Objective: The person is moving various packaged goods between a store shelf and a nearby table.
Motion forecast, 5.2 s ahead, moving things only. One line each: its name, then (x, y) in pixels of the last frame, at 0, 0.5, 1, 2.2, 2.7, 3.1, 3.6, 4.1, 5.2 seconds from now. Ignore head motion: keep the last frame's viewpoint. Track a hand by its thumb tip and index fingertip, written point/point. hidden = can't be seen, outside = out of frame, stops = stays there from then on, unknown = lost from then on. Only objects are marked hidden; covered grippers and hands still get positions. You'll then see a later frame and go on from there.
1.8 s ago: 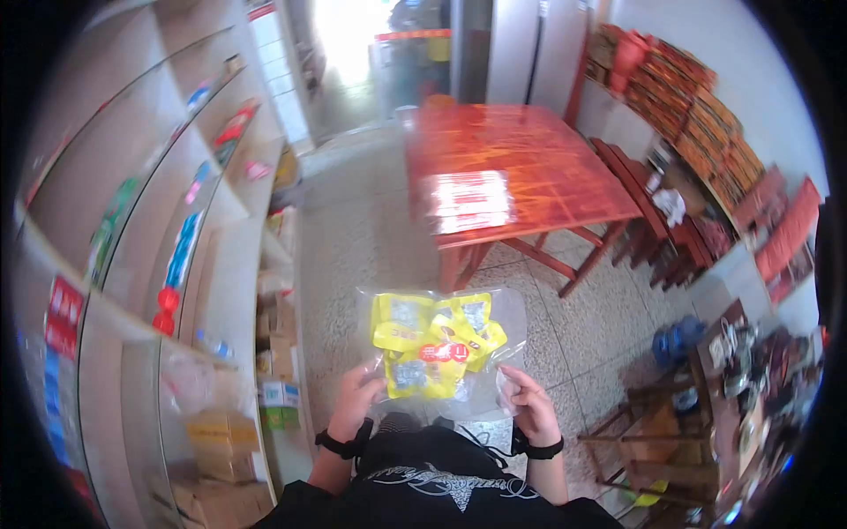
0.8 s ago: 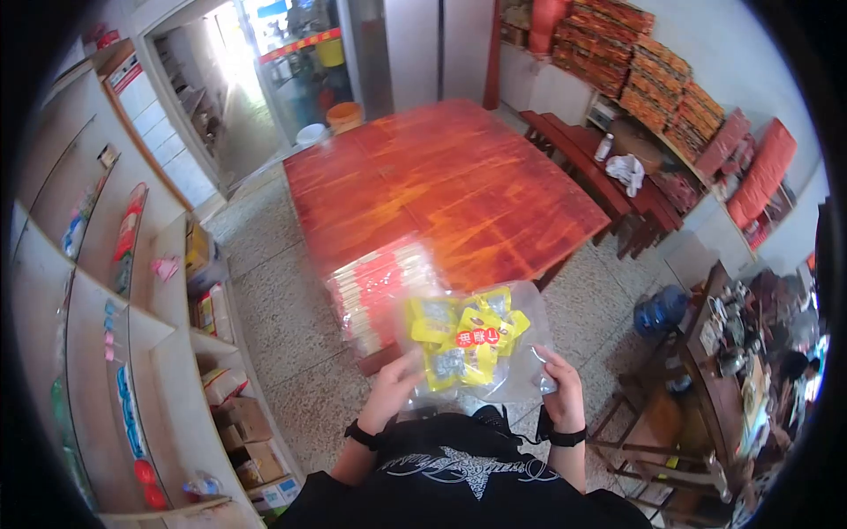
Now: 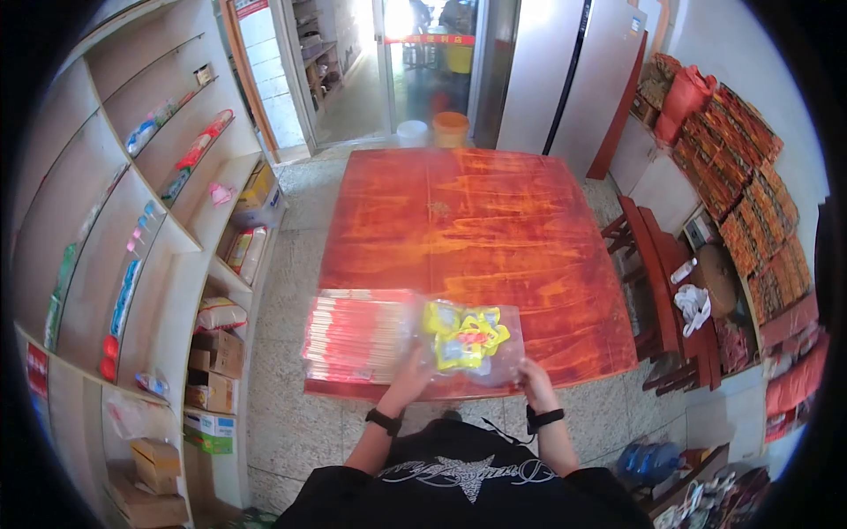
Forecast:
left hand: (432, 363)/(424, 339) (412, 385)/(399, 369) (311, 431)/(297, 418) (206, 527)/(202, 525) (144, 436)/(139, 434) (140, 415)/(137, 413) (111, 384)/(110, 382) (115, 371)/(112, 372) (114, 367)/(116, 371)
right hand: (521, 364)/(512, 357) (513, 338)/(509, 325) (374, 392)/(363, 387) (180, 468)/(181, 470) (149, 373)/(149, 375) (151, 357)/(151, 358) (115, 349)/(115, 349) (105, 363)/(104, 351) (116, 354)/(116, 350)

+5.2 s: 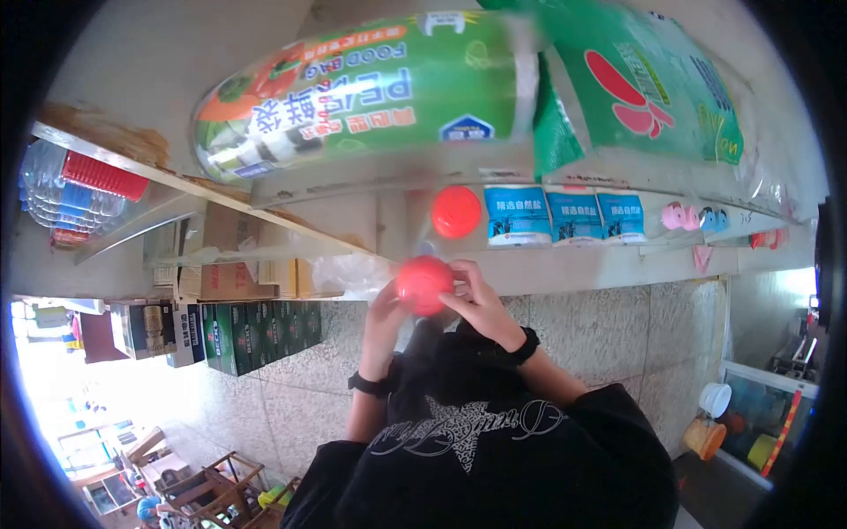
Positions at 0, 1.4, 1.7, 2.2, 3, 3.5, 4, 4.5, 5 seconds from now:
round red plastic container: (425, 284) (356, 420) (372, 487) outside outside outside outside outside outside
left hand: (409, 295)/(404, 274) (357, 381)/(372, 385) (382, 451)/(395, 456) outside outside outside outside outside outside
right hand: (441, 295)/(449, 260) (374, 438)/(393, 428) (359, 486)/(412, 494) outside outside outside outside outside outside

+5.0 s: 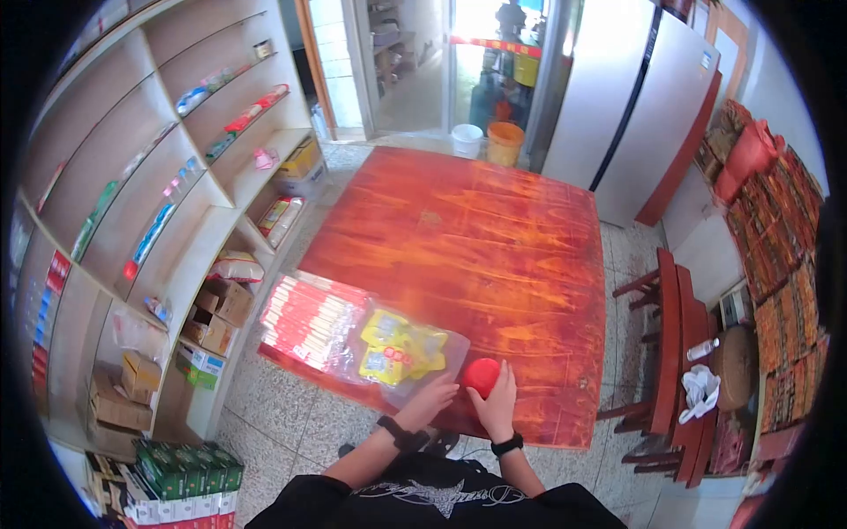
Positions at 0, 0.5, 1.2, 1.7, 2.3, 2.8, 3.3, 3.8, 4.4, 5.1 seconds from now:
left hand: (451, 381)/(453, 370) (258, 408)/(260, 390) (183, 460)/(185, 452) (171, 452)/(172, 447) (176, 455)/(176, 449) (162, 440)/(165, 439) (154, 379)/(156, 382) (129, 331)/(128, 332) (122, 318)/(124, 319) (126, 275)/(129, 277)
right hand: (471, 388)/(504, 360) (321, 401)/(335, 368) (195, 421)/(190, 405) (174, 408)/(171, 397) (183, 411)/(182, 400) (179, 395)/(179, 382) (179, 330)/(181, 321) (152, 299)/(156, 292) (141, 289)/(143, 279) (129, 274)/(125, 258)

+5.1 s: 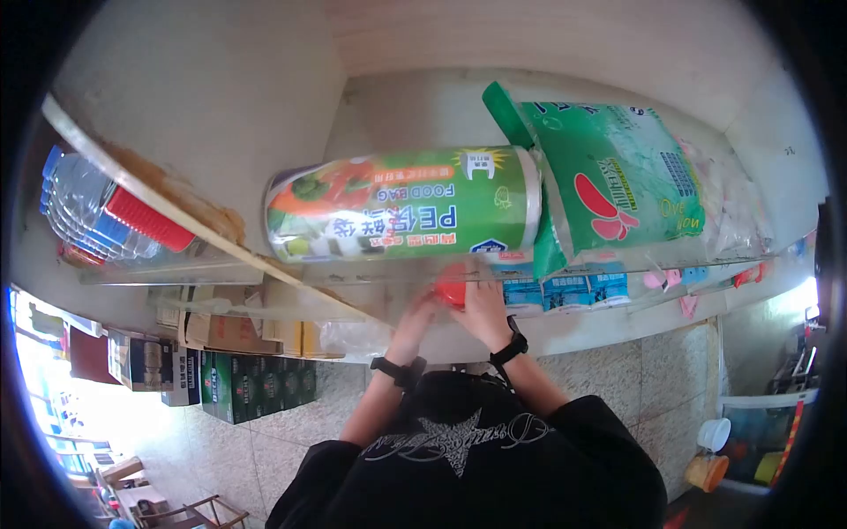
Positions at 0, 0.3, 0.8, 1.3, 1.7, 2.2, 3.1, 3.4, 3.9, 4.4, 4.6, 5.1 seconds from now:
round red plastic container: (455, 286) (452, 299) (443, 400) (425, 498) outside outside outside outside outside stops
left hand: (437, 298)/(438, 283) (425, 296)/(432, 288) (428, 396)/(435, 399) (420, 493)/(428, 492) outside outside outside outside outside outside outside outside
right hand: (446, 303)/(470, 256) (444, 317)/(473, 267) (417, 409)/(474, 389) (405, 488)/(457, 503) outside outside outside outside outside outside outside outside

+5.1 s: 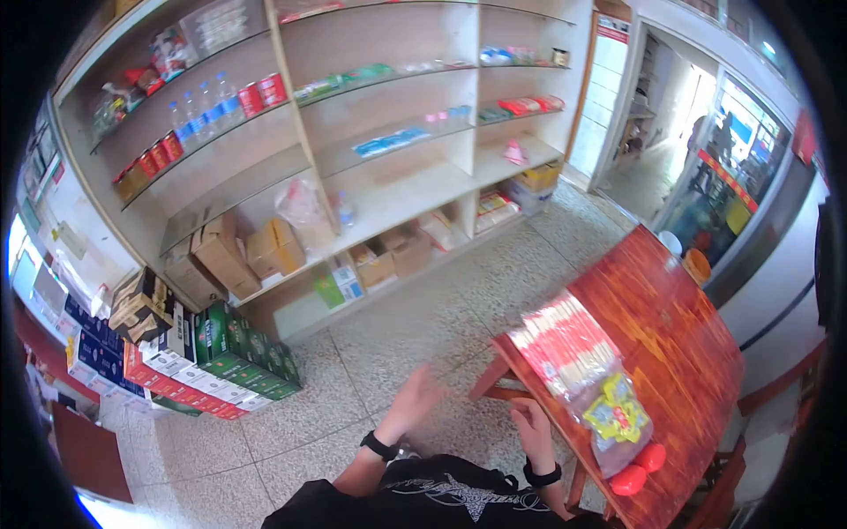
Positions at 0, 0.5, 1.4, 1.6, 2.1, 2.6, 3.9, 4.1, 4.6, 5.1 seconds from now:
blue and white salt bag: (369, 147) (369, 147) (369, 147) (369, 147) (369, 147) (369, 147) (371, 165) (372, 162) (399, 166) (437, 197)
left hand: (434, 389)/(422, 359) (307, 367)/(301, 350) (328, 236)/(328, 232) (336, 224)/(336, 221) (350, 169)/(351, 167) (349, 163)/(351, 162) (368, 168)/(370, 174) (368, 168)/(370, 174) (393, 174)/(397, 179) (432, 202)/(437, 209)
right hand: (514, 409)/(514, 399) (386, 344)/(386, 337) (395, 218)/(395, 213) (410, 221)/(410, 219) (407, 176)/(409, 175) (397, 168)/(398, 166) (380, 168)/(380, 173) (379, 164)/(379, 167) (407, 173)/(411, 175) (441, 211)/(448, 216)

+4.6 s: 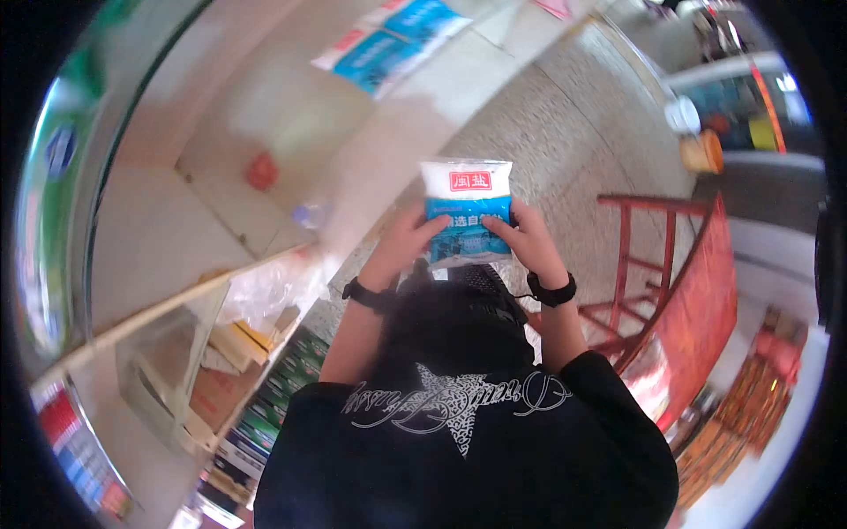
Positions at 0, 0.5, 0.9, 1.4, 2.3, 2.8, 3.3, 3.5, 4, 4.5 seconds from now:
blue and white salt bag: (467, 212) (570, 318) (584, 429) (573, 470) (615, 465) (654, 448) (653, 432) (653, 435) (654, 443) (654, 443)
left hand: (446, 216)/(450, 210) (562, 313)/(561, 304) (582, 425)/(581, 418) (579, 467)/(578, 462) (615, 461)/(620, 457) (650, 453)/(658, 445) (641, 451)/(645, 440) (643, 455)/(648, 444) (591, 474)/(592, 468) (515, 492)/(504, 487)
right hand: (486, 215)/(485, 200) (577, 333)/(579, 321) (584, 440)/(587, 427) (569, 478)/(572, 472) (612, 473)/(614, 469) (650, 454)/(656, 447) (645, 434)/(654, 429) (649, 442)/(658, 438) (626, 451)/(630, 446) (570, 466)/(569, 463)

